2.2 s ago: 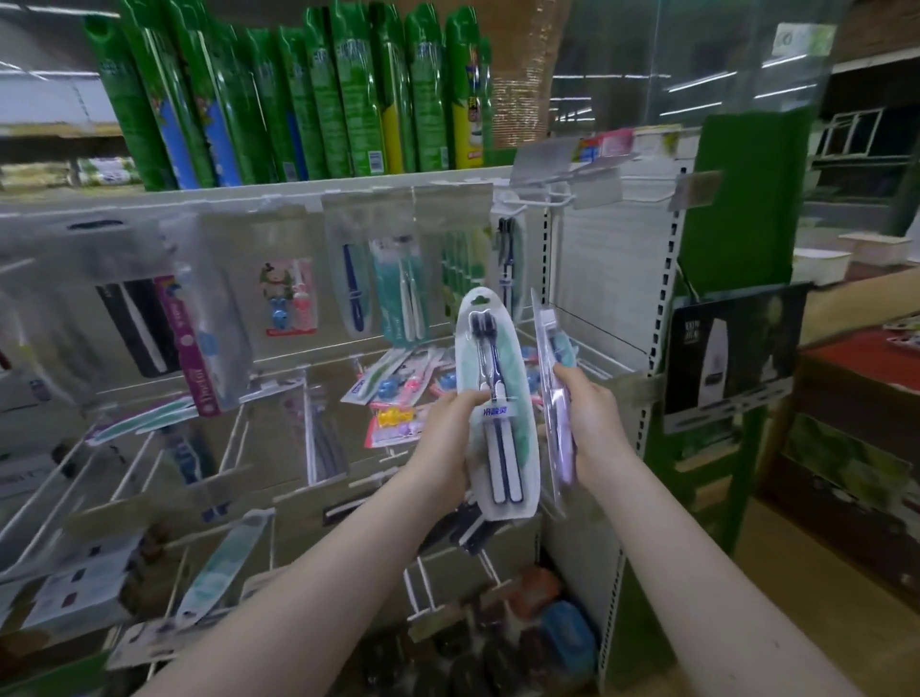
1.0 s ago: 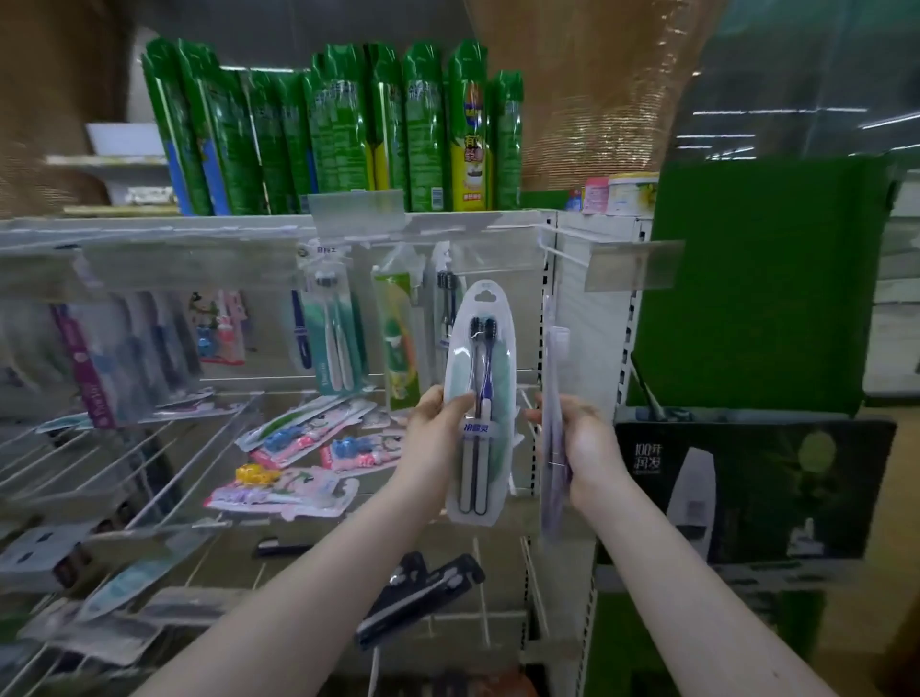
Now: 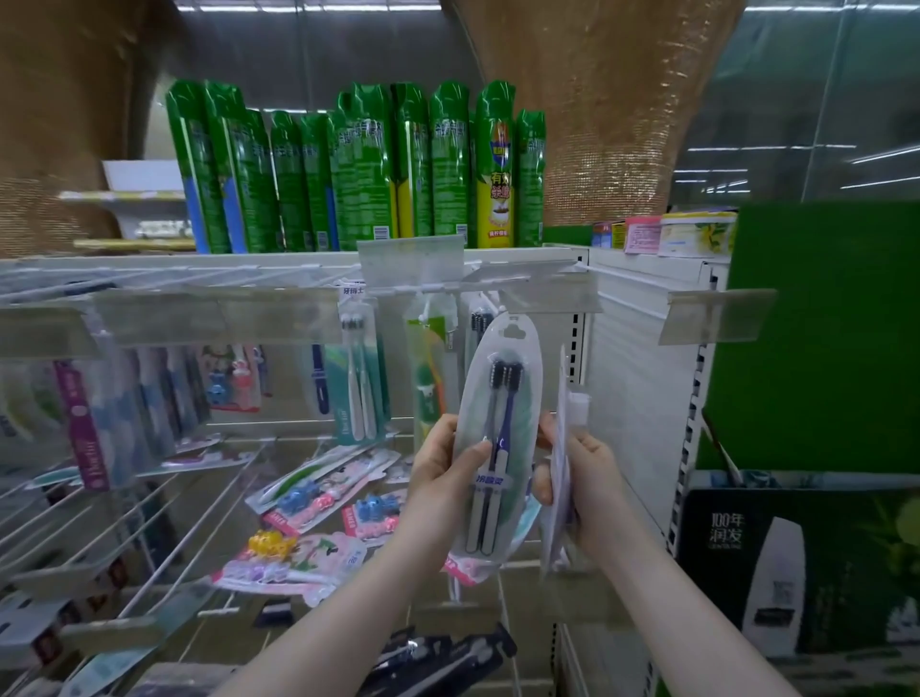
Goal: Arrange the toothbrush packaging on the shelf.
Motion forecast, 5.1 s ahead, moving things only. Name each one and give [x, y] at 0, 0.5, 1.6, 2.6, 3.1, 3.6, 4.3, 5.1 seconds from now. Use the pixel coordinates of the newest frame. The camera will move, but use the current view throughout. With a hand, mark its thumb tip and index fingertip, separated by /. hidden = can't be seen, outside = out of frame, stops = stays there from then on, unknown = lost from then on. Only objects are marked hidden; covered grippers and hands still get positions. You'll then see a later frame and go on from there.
twin toothbrush pack with black bristles: [496, 438] [502, 425] [482, 383] stops
lavender single toothbrush pack: [561, 463] [562, 451] [534, 438] [531, 576] outside outside [193, 627] outside
left hand: [486, 441]/[491, 437] [492, 423]/[497, 422] [481, 384]/[473, 393] [449, 521]/[470, 517] [336, 695]/[383, 689] outside [136, 576]/[172, 582] outside
right hand: [534, 423]/[516, 436] [537, 409]/[516, 423] [556, 400]/[540, 414] [540, 532]/[555, 557] outside outside [212, 609]/[210, 581] outside

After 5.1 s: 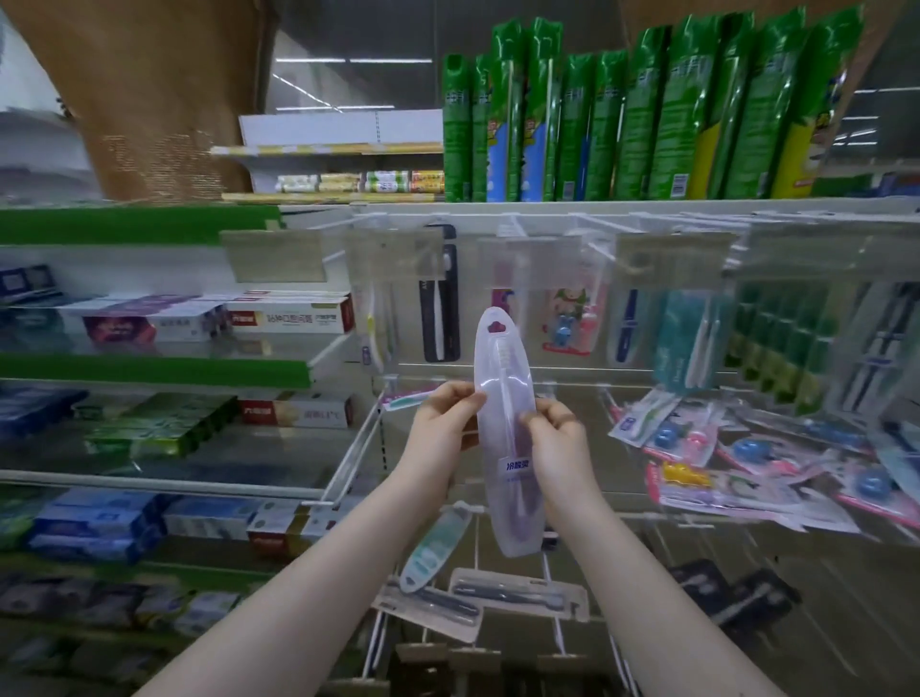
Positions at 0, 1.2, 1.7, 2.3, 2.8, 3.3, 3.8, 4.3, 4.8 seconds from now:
lavender single toothbrush pack: [507, 431] [621, 429] [796, 442] [862, 437] [799, 418] [718, 406] [710, 389] [749, 380] [762, 374]
left hand: [482, 393]/[487, 397] [601, 385]/[607, 391] [765, 397]/[770, 401] [823, 387]/[834, 387] [732, 368]/[735, 366] [643, 356]/[644, 351] [692, 305]/[713, 308] [726, 306]/[749, 311] [753, 290]/[748, 295]
right hand: [525, 412]/[515, 411] [642, 393]/[632, 405] [813, 405]/[819, 417] [863, 394]/[866, 396] [799, 375]/[810, 379] [720, 366]/[721, 373] [701, 353]/[708, 375] [729, 353]/[742, 369] [747, 358]/[758, 367]

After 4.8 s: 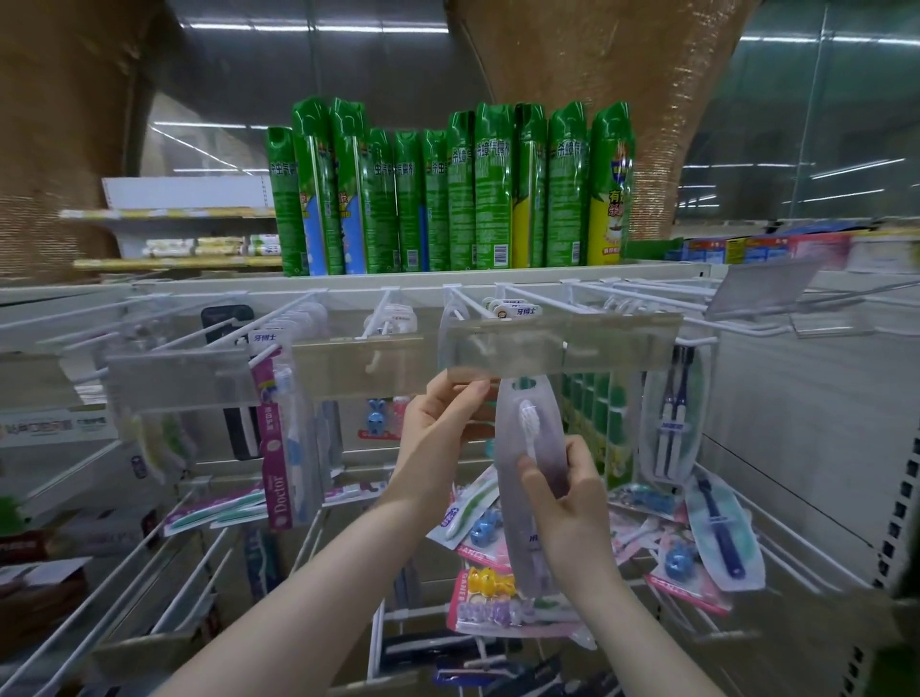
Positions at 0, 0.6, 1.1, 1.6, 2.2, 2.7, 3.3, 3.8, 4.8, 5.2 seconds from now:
lavender single toothbrush pack: [530, 471] [539, 465] [513, 467] [512, 467] [571, 478] [610, 457] [625, 454] [665, 455] [453, 501] [296, 524]
left hand: [495, 383]/[500, 386] [482, 380]/[496, 386] [476, 381]/[493, 391] [476, 379]/[493, 393] [515, 405]/[521, 406] [537, 398]/[487, 379] [524, 393]/[491, 388] [552, 397]/[520, 396] [372, 446]/[354, 426] [234, 466]/[225, 450]
right hand: [515, 453]/[527, 463] [526, 443]/[541, 460] [489, 436]/[497, 437] [496, 438]/[507, 446] [580, 442]/[571, 454] [622, 431]/[612, 446] [629, 423]/[626, 442] [672, 427]/[664, 446] [475, 451]/[466, 465] [325, 468]/[304, 474]

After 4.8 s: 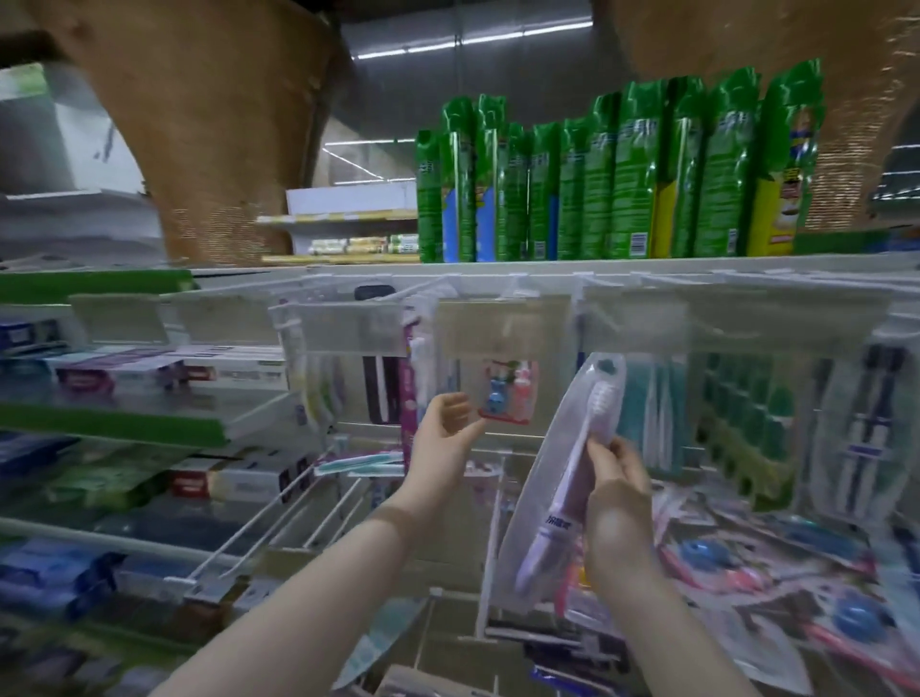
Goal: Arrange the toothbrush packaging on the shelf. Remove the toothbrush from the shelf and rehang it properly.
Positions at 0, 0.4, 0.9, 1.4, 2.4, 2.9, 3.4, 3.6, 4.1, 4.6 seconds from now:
lavender single toothbrush pack: [561, 481] [404, 471] [303, 460] [292, 466] [603, 480] [648, 454] [642, 460] [621, 446] [586, 402] [580, 385]
left hand: [484, 419]/[470, 398] [367, 418]/[361, 403] [298, 416]/[299, 407] [302, 432]/[301, 426] [548, 388]/[580, 415] [600, 357]/[619, 377] [593, 356]/[608, 373] [588, 349]/[597, 372] [575, 392]/[569, 377] [568, 392]/[569, 390]
right hand: [589, 436]/[577, 447] [442, 427]/[423, 429] [335, 417]/[324, 425] [321, 423]/[310, 435] [620, 435]/[607, 455] [650, 403]/[638, 423] [636, 402]/[633, 427] [626, 394]/[622, 421] [603, 391]/[601, 390] [615, 392]/[620, 387]

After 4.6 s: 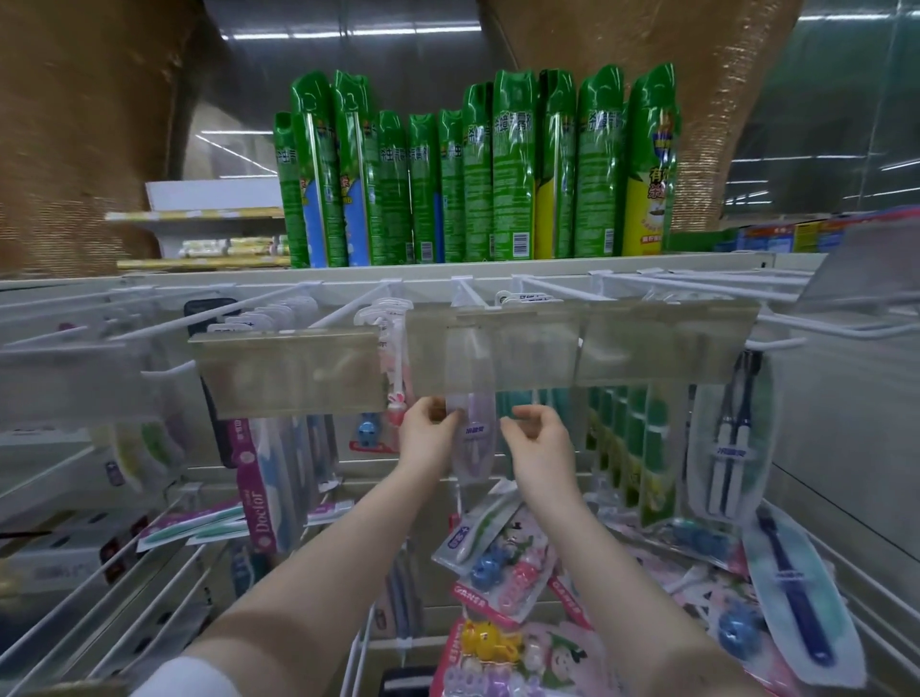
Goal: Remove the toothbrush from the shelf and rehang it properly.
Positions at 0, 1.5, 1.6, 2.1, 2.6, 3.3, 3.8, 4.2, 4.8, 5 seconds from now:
blue single toothbrush pack: [798, 593] [798, 593] [798, 593] [804, 595] [781, 552] [841, 574] [873, 555] outside outside outside
pink children's toothbrush pack: [737, 629] [737, 629] [737, 629] [737, 629] [769, 626] [811, 627] [834, 629] [873, 657] outside outside
left hand: [460, 413]/[461, 410] [589, 540]/[589, 532] [606, 571]/[607, 564] [731, 615]/[711, 586] [787, 640]/[733, 589] [866, 674]/[767, 593] outside/[794, 595] outside/[830, 606] outside outside
right hand: [507, 412]/[512, 405] [640, 562]/[650, 552] [667, 585]/[678, 570] [824, 585]/[847, 558] [792, 604]/[822, 549] [880, 602]/[879, 552] [906, 585]/[905, 539] outside outside outside

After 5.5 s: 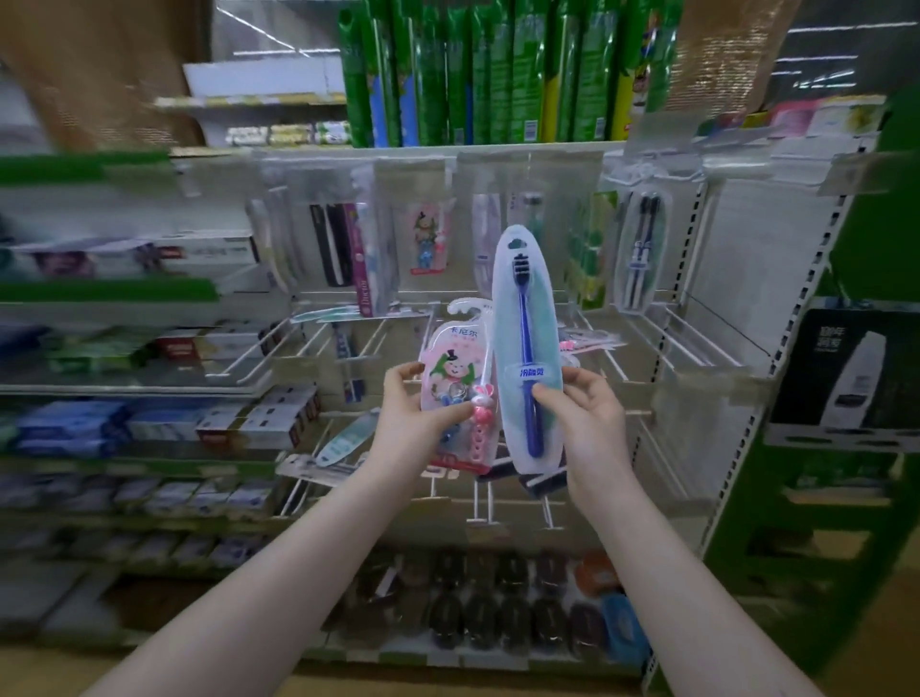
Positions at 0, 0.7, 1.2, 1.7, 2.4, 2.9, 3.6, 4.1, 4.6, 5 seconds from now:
blue single toothbrush pack: [526, 349] [479, 340] [420, 299] [446, 291] [492, 278] [490, 259] [491, 266] [491, 252] [485, 242] [482, 240]
pink children's toothbrush pack: [459, 392] [429, 325] [388, 281] [409, 274] [454, 266] [449, 272] [437, 260] [436, 257] [439, 251] [442, 250]
left hand: [478, 401]/[428, 363] [449, 315]/[461, 331] [411, 292]/[416, 296] [429, 281]/[430, 278] [463, 274]/[462, 254] [451, 271]/[451, 261] [437, 264]/[438, 248] [433, 260]/[436, 246] [437, 249]/[436, 235] [441, 252]/[442, 240]
right hand: [532, 386]/[550, 372] [475, 327]/[489, 331] [422, 275]/[429, 285] [446, 257]/[451, 256] [486, 245]/[487, 253] [481, 251]/[487, 258] [487, 231]/[488, 241] [491, 244]/[488, 249] [490, 232]/[488, 249] [503, 240]/[515, 243]

